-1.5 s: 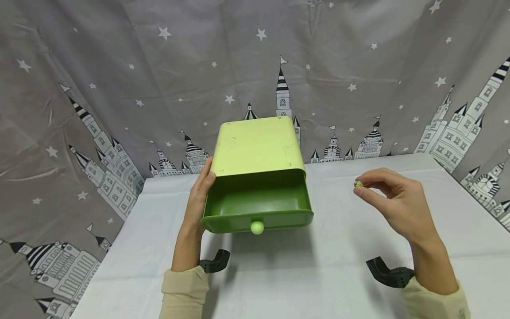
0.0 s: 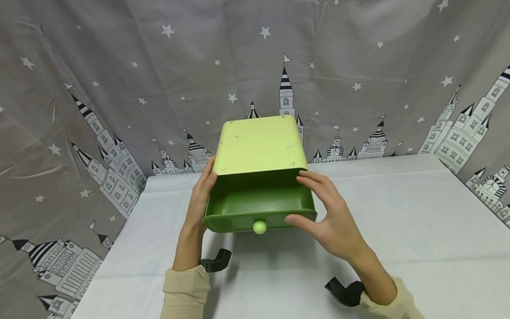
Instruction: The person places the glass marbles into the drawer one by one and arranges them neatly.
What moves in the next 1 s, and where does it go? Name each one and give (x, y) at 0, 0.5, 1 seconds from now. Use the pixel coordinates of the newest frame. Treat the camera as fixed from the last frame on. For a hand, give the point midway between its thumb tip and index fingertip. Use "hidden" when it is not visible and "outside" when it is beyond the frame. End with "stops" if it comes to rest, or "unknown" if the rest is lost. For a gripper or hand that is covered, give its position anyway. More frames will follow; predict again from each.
left hand: (205, 164) (201, 181) unknown

